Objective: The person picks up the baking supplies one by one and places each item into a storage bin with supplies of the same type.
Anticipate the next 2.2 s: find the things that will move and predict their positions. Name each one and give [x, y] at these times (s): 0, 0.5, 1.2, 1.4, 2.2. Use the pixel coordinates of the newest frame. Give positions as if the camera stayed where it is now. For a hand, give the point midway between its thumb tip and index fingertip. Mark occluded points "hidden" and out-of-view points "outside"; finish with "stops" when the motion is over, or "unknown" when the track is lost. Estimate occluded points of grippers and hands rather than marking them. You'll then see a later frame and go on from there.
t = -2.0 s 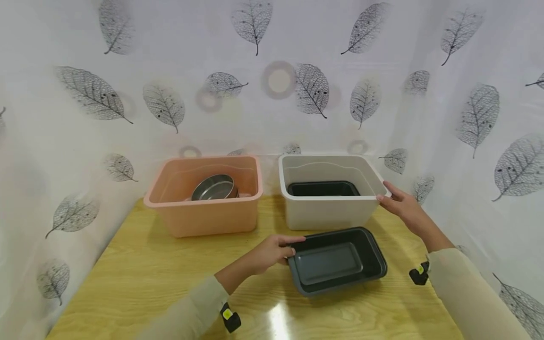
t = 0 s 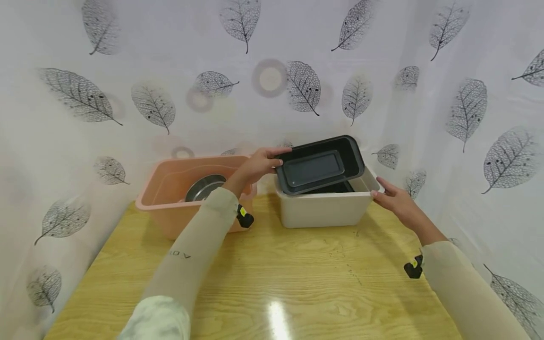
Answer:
black rectangular loaf pan: [320, 165] [319, 172] [320, 180] [320, 180] [317, 188]
left hand: [287, 155] [293, 158] [303, 170] [302, 168] [289, 155]

